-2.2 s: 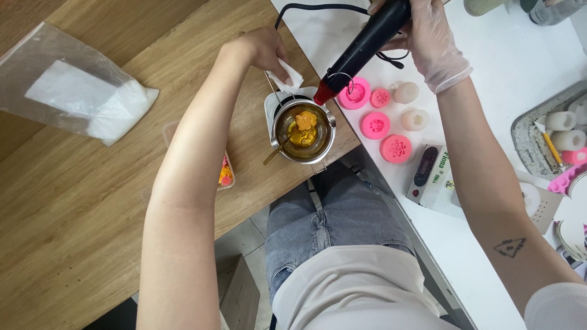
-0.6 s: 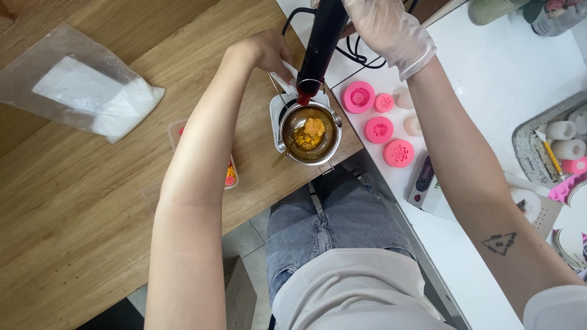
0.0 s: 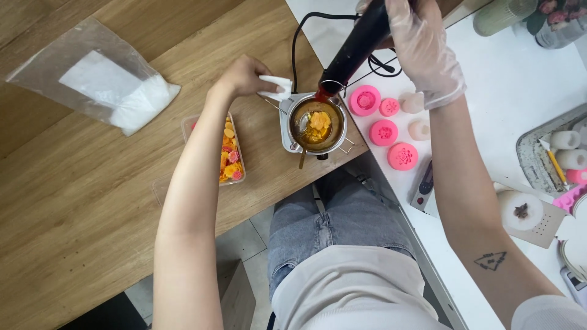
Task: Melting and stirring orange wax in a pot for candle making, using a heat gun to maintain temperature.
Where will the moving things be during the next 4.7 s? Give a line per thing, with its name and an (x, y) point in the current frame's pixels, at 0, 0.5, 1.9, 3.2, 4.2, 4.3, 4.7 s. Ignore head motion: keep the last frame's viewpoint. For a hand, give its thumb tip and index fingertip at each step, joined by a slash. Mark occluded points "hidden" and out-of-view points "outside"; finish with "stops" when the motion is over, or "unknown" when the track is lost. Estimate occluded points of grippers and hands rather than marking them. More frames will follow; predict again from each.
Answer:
black heat gun with red nozzle: (358, 48) (399, 87) (347, 150) (356, 154) (350, 148) (350, 148) (354, 153)
folded white tissue: (277, 87) (260, 124) (328, 170) (292, 138) (304, 173) stops
steel melting pot with wire handle: (316, 125) (313, 117) (322, 115) stops
gold stirring spoon: (304, 152) (324, 144) (348, 107) stops
left hand: (278, 93)/(271, 85) (263, 126)/(252, 125) (326, 166)/(330, 169) (291, 151)/(286, 151) (300, 185)/(297, 182) stops
right hand: (394, 3)/outside (420, 50)/(421, 32) (361, 121)/(375, 95) (367, 131)/(387, 103) (359, 126)/(379, 98) (359, 126)/(379, 98) (362, 130)/(385, 99)

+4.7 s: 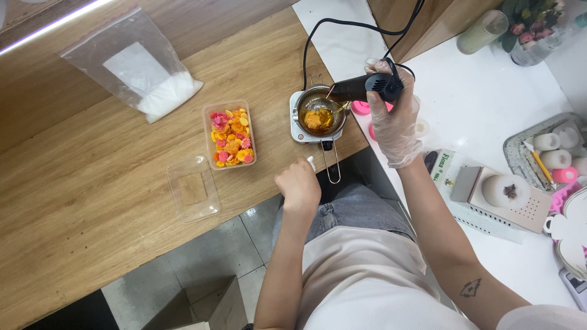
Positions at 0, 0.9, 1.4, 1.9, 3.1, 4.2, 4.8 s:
black heat gun with red nozzle: (364, 88) (419, 82) (488, 87) (477, 94) (468, 106) stops
folded white tissue: (310, 162) (335, 172) (317, 156) (326, 153) (307, 173) (344, 186) (346, 186)
left hand: (305, 174)/(301, 170) (331, 170)/(326, 176) (313, 160)/(307, 163) (320, 162)/(316, 160) (304, 166)/(293, 150) (224, 207)/(165, 211) (222, 207)/(165, 204)
right hand: (365, 93)/(382, 69) (484, 72)/(468, 72) (488, 105)/(481, 121) (494, 123)/(478, 131) (313, 185)/(305, 171) (350, 181)/(341, 171) (352, 180)/(344, 170)

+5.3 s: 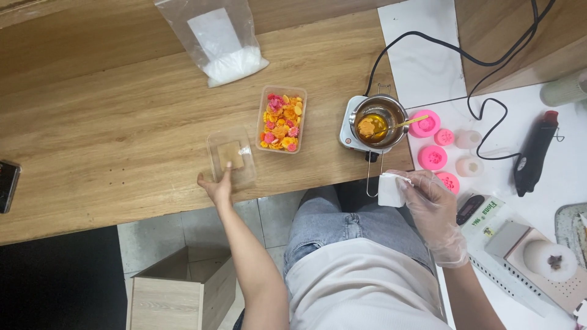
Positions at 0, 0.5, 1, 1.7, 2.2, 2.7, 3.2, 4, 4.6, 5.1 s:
folded white tissue: (392, 190) (393, 189) (388, 189) (390, 187) (387, 187) (396, 185) (398, 186) (293, 144) (265, 143) (276, 133)
clear plastic lid with brown label: (230, 157) (226, 147) (274, 118) (293, 112) (282, 111) (282, 111) (283, 108) (252, 134) (246, 132) (253, 125)
plastic tub of orange and pink wax flowers: (282, 119) (282, 119) (282, 119) (282, 119) (282, 119) (282, 119) (282, 119) (253, 135) (247, 135) (253, 128)
left hand: (232, 168)/(203, 171) (210, 166)/(215, 163) (291, 138)/(286, 132) (308, 141)/(280, 106) (309, 130)/(279, 105) (307, 132)/(280, 106) (305, 132)/(280, 104) (272, 146)/(226, 135) (248, 151)/(223, 150) (278, 142)/(267, 129)
right hand: (400, 185)/(394, 174) (401, 185)/(395, 173) (396, 184)/(390, 172) (397, 183)/(392, 172) (396, 182)/(392, 174) (404, 182)/(399, 172) (407, 182)/(403, 174) (306, 143)/(301, 141) (302, 148)/(302, 136) (439, 117)/(451, 108)

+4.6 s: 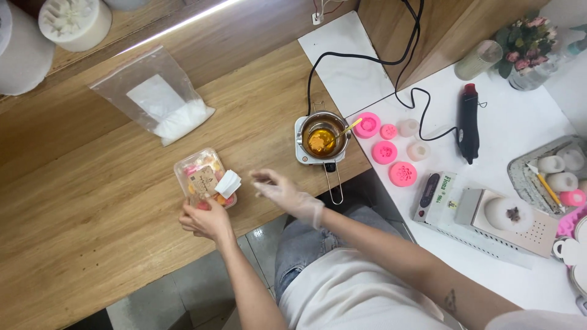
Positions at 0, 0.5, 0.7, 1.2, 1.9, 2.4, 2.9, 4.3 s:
folded white tissue: (227, 184) (234, 172) (234, 172) (253, 165) (312, 178) (318, 173) (336, 171) (330, 179)
gold stirring spoon: (347, 129) (347, 129) (352, 123) (336, 124) (337, 126) (337, 123) (336, 123) (334, 128)
left hand: (212, 197)/(187, 202) (239, 180)/(225, 171) (236, 177)/(226, 176) (255, 169)/(240, 166) (307, 177)/(305, 175) (310, 177)/(302, 169) (337, 179)/(328, 173) (331, 178)/(341, 185)
right hand: (257, 183)/(255, 171) (371, 124)/(380, 113) (355, 117)/(360, 109) (347, 118)/(342, 118) (346, 117)/(342, 120) (348, 119)/(344, 118) (349, 120)/(344, 119) (341, 121)/(337, 124)

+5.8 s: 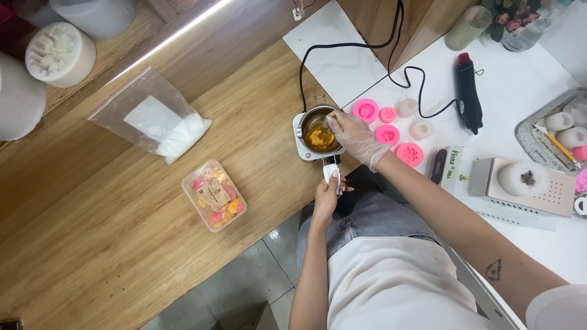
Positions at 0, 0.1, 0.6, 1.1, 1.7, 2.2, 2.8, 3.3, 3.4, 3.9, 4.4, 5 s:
folded white tissue: (331, 174) (331, 173) (329, 173) (328, 173) (328, 174) (319, 171) (311, 164) (305, 164) (305, 163) (304, 171) stops
gold stirring spoon: (327, 125) (332, 122) (330, 122) (328, 124) (331, 124) (334, 125) (341, 116) (336, 116) (338, 117) (330, 123) stops
left hand: (333, 173)/(343, 180) (333, 173)/(343, 179) (332, 172)/(341, 179) (331, 172)/(340, 179) (331, 172)/(341, 180) (322, 172)/(329, 180) (315, 167)/(311, 173) (309, 165)/(304, 169) (309, 164)/(305, 169) (296, 159)/(308, 167) (302, 163)/(314, 168) (301, 163)/(306, 169)
right hand: (330, 116)/(331, 119) (331, 116)/(334, 119) (332, 112)/(332, 117) (326, 120)/(329, 119) (333, 119)/(334, 123) (340, 115)/(336, 123) (345, 103)/(339, 113) (345, 104)/(338, 112) (343, 107)/(337, 116) (338, 113)/(333, 120) stops

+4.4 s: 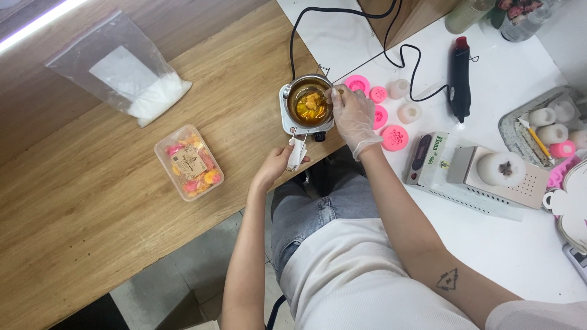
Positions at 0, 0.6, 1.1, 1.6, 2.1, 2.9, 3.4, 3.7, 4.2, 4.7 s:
folded white tissue: (296, 153) (295, 152) (299, 152) (271, 138) (266, 119) (305, 111) (324, 119) (325, 118) (312, 109) (303, 112)
gold stirring spoon: (326, 102) (325, 97) (325, 96) (326, 96) (329, 100) (337, 100) (341, 100) (345, 102) stops
left hand: (290, 142)/(302, 149) (289, 143)/(294, 150) (295, 144)/(299, 150) (264, 132)/(262, 119) (270, 115)/(260, 98) (298, 116)/(291, 88) (313, 112)/(311, 98) (315, 113)/(313, 97) (299, 112)/(299, 87) (297, 112)/(289, 94)
right hand: (332, 91)/(327, 99) (332, 93)/(326, 97) (332, 93)/(327, 97) (332, 93)/(327, 96) (334, 95)/(328, 100) (341, 95)/(334, 99) (343, 96)/(338, 99) (347, 97)/(352, 91) (352, 91)/(366, 79) (327, 91)/(322, 92)

